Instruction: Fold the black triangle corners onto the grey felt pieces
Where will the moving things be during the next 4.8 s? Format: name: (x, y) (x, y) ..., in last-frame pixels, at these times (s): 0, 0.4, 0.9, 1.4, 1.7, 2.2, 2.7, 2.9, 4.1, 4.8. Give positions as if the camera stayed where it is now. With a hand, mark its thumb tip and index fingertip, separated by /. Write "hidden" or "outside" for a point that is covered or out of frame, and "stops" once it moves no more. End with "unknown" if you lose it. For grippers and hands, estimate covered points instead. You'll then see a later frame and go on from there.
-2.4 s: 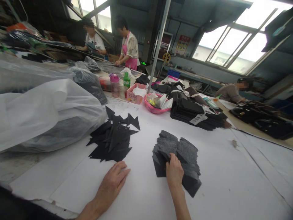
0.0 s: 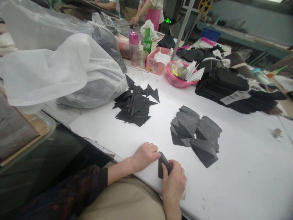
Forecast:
black and grey triangular fabric piece: (164, 166) (162, 168) (161, 169) (160, 168) (160, 168) (160, 165) (161, 167) (161, 167) (163, 170) (166, 172)
left hand: (159, 155)/(157, 157) (160, 156)/(163, 153) (159, 156)/(159, 156) (158, 156)/(158, 157) (158, 155)/(158, 155) (158, 157)/(161, 155) (157, 157)/(162, 155) (157, 158)/(162, 156) (162, 166)/(165, 163) (164, 173)/(169, 170)
right hand: (164, 163)/(169, 161) (166, 165)/(166, 160) (167, 168)/(164, 160) (166, 168)/(163, 160) (166, 166)/(163, 159) (164, 163)/(162, 155) (168, 171)/(165, 162) (168, 172)/(165, 162) (170, 180)/(168, 169) (175, 187)/(171, 177)

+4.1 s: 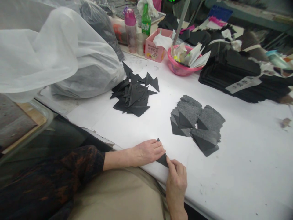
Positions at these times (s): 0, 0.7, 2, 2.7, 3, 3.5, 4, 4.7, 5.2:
black and grey triangular fabric piece: (163, 158) (165, 160) (162, 150) (162, 150) (161, 152) (162, 151) (165, 159) (162, 155) (152, 156)
left hand: (161, 154)/(165, 152) (163, 161)/(168, 158) (168, 167)/(169, 166) (167, 169)/(171, 167) (167, 171)/(170, 167) (166, 169)/(171, 166) (161, 159)/(167, 155) (156, 153)/(162, 141) (155, 153)/(149, 151)
right hand: (169, 167)/(167, 157) (174, 174)/(170, 165) (174, 175)/(173, 169) (174, 176)/(173, 170) (175, 178)/(174, 170) (173, 179)/(173, 170) (169, 176)/(172, 167) (165, 160)/(170, 162) (161, 157)/(160, 158)

